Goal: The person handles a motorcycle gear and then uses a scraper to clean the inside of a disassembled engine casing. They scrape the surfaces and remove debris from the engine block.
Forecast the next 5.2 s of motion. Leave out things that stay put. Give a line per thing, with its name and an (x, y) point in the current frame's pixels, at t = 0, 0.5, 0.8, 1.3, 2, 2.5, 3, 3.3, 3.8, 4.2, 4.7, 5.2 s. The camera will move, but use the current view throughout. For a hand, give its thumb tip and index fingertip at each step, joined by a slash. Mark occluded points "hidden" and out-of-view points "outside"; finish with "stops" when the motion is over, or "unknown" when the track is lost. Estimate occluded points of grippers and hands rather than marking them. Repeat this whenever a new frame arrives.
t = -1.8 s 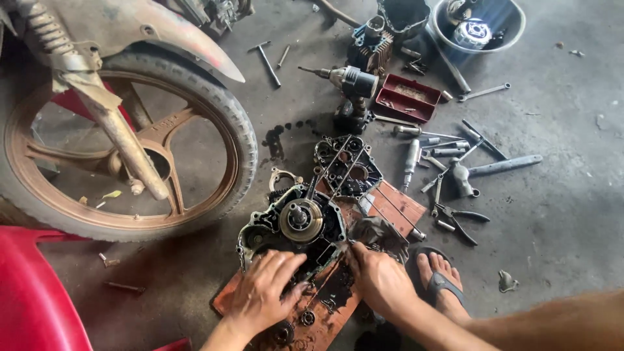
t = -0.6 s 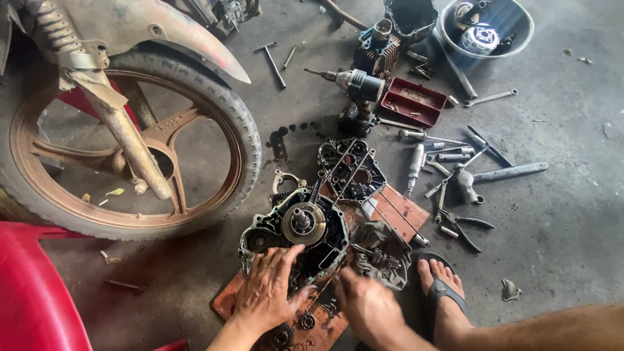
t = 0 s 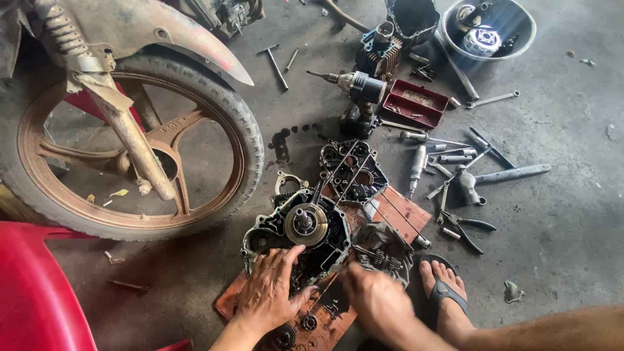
flat metal scraper with blue end: (343, 265) (341, 266) (348, 251) (328, 289) (414, 222) (417, 228) (418, 259) (385, 287) (357, 247) (349, 266) (347, 264) (339, 266)
left hand: (311, 284)/(301, 243) (312, 283)/(302, 244) (311, 284)/(302, 245) (326, 297)/(314, 280) (320, 284)/(313, 279) (322, 270)/(320, 259) (334, 264)/(332, 257) (331, 275)/(329, 273) (327, 307)/(318, 299) (320, 288)/(311, 279) (315, 288)/(309, 280) (303, 291)/(306, 281)
right hand: (344, 271)/(355, 284) (346, 271)/(355, 281) (352, 256)/(367, 271) (334, 296)/(339, 300) (357, 237)/(368, 251) (351, 238)/(374, 254) (343, 263)/(361, 270) (354, 288)/(360, 287) (360, 256)/(371, 267) (349, 272)/(358, 283) (349, 270)/(357, 286) (338, 273)/(349, 287)

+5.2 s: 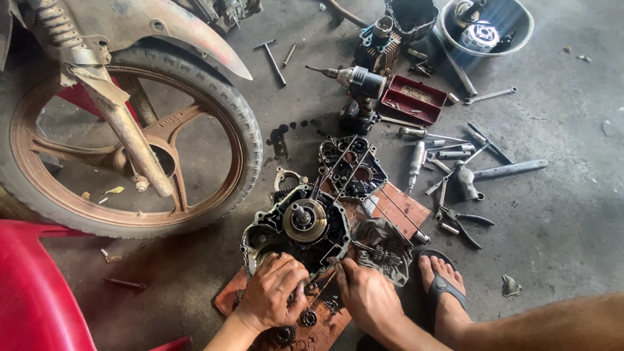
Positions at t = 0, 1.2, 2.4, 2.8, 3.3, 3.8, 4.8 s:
flat metal scraper with blue end: (337, 262) (336, 263) (348, 262) (335, 262) (336, 264) (331, 272) (324, 272)
left hand: (301, 287)/(305, 277) (310, 286)/(307, 280) (334, 326)/(338, 320) (310, 288)/(315, 236) (311, 284)/(333, 254) (307, 280)/(327, 262) (306, 271)/(314, 269)
right hand: (336, 269)/(347, 283) (342, 273)/(347, 280) (351, 285)/(352, 286) (339, 274)/(340, 281) (333, 278)/(331, 276) (331, 285)/(325, 278) (326, 286)/(323, 289)

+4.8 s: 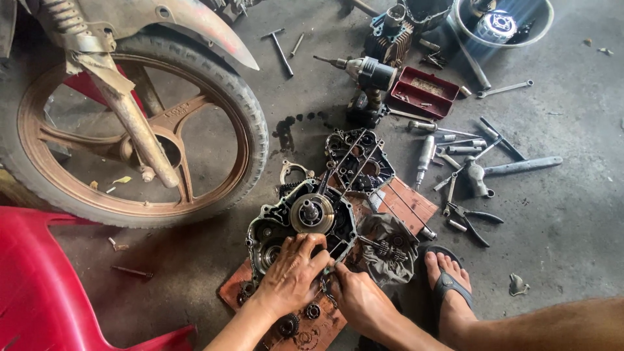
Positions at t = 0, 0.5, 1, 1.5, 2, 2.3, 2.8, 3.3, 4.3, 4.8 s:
flat metal scraper with blue end: (331, 267) (329, 274) (329, 271) (322, 276) (320, 281) (319, 281) (331, 268) (330, 272) (327, 276) (331, 277)
left hand: (313, 266)/(321, 265) (311, 266)/(319, 269) (294, 293)/(325, 259) (315, 290)/(320, 268) (310, 288)/(317, 275) (312, 292)/(315, 277) (292, 278)/(321, 254) (303, 282)/(322, 250) (300, 280)/(321, 252) (307, 287)/(323, 253)
right hand: (333, 281)/(330, 284) (330, 289)/(334, 290) (323, 278)/(325, 288) (326, 290)/(325, 291) (322, 295)/(323, 301) (322, 297)/(323, 301) (335, 280)/(333, 289) (333, 288)/(331, 291) (332, 290)/(330, 289) (336, 290)/(335, 296)

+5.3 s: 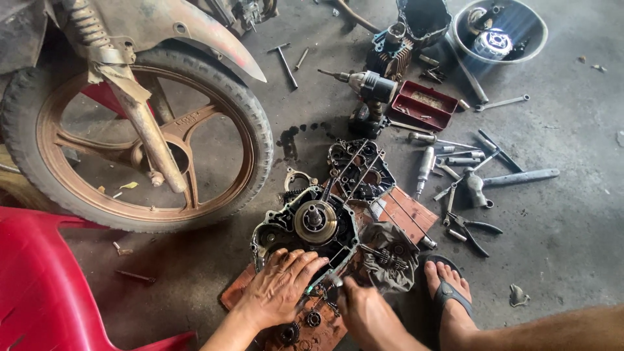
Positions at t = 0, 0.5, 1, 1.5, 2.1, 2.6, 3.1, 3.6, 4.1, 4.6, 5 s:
flat metal scraper with blue end: (336, 280) (341, 273) (341, 274) (343, 266) (355, 258) (324, 283) (318, 286) (316, 288) (313, 293) (323, 281) (314, 295)
left hand: (298, 290)/(322, 256) (310, 291)/(323, 255) (312, 292)/(323, 255) (306, 291)/(322, 256) (308, 292)/(322, 255) (308, 315)/(315, 252) (308, 294)/(319, 266) (313, 301)/(315, 273) (301, 286)/(306, 281) (297, 281)/(319, 257) (307, 285)/(318, 256)
right hand: (343, 290)/(344, 299) (347, 287)/(348, 294) (346, 288)/(349, 292) (352, 282)/(353, 287) (363, 271)/(364, 279) (330, 294)/(331, 293) (318, 297)/(321, 299) (318, 299)/(320, 302) (314, 305)/(313, 306) (325, 295)/(324, 301) (321, 307)/(315, 299)

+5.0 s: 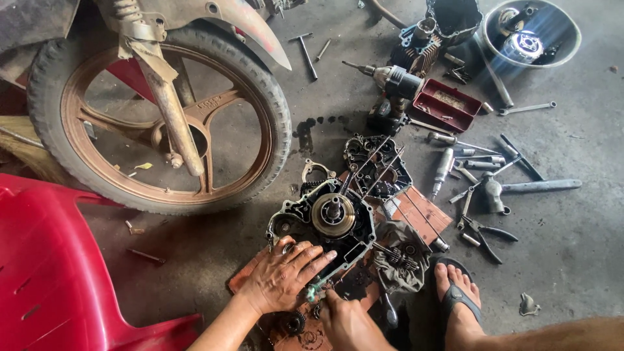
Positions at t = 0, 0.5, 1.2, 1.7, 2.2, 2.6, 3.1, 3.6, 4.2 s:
flat metal scraper with blue end: (323, 292) (323, 294) (327, 289) (327, 286) (321, 290) (314, 296) (307, 300) (303, 301) (318, 292)
green gasket scrap: (311, 292) (311, 292) (311, 292) (311, 292) (311, 292) (311, 292) (298, 308) (287, 317) (262, 299)
left hand: (318, 282)/(331, 253) (319, 280)/(331, 251) (315, 280)/(332, 250) (308, 279)/(331, 253) (315, 281)/(321, 272) (318, 283)/(304, 284) (319, 290)/(304, 287) (305, 285)/(300, 286) (282, 265)/(287, 255)
right hand: (329, 304)/(324, 296) (331, 305)/(327, 299) (332, 305)/(329, 307) (331, 303)/(325, 298) (319, 303)/(320, 304) (312, 311)/(313, 307) (304, 313)/(306, 316) (307, 314)/(313, 300) (324, 310)/(323, 306)

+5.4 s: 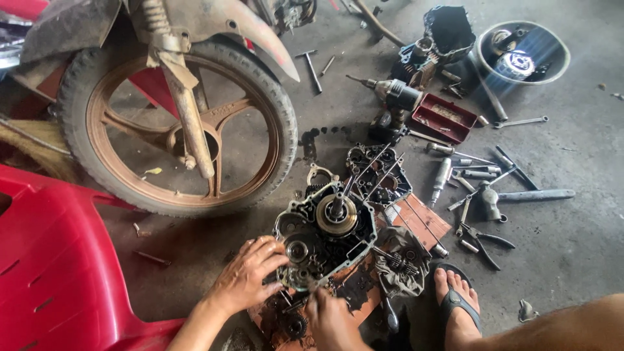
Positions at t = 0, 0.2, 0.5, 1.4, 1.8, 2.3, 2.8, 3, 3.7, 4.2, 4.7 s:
engine crankcase half with crankshaft: (324, 236) (324, 236) (325, 239) (330, 235) (338, 233) (346, 231) (345, 235) stops
flat metal scraper with blue end: (313, 288) (309, 284) (300, 313) (371, 230) (372, 205) (380, 199) (391, 262) (387, 261) (385, 273) (384, 281) (386, 279)
left hand: (282, 284)/(287, 260) (283, 283)/(288, 259) (281, 283)/(291, 254) (309, 285)/(307, 265) (349, 290)/(344, 271) (364, 287)/(360, 266) (354, 290)/(366, 240) (346, 291)/(365, 234) stops
right hand: (310, 301)/(306, 304) (310, 305)/(306, 306) (304, 328)/(299, 326) (357, 247)/(376, 236) (373, 229)/(386, 210) (381, 221)/(393, 205) (402, 277)/(407, 280) (396, 275)/(397, 276) (389, 288)/(389, 286) (388, 293)/(390, 298) (388, 294)/(390, 297)

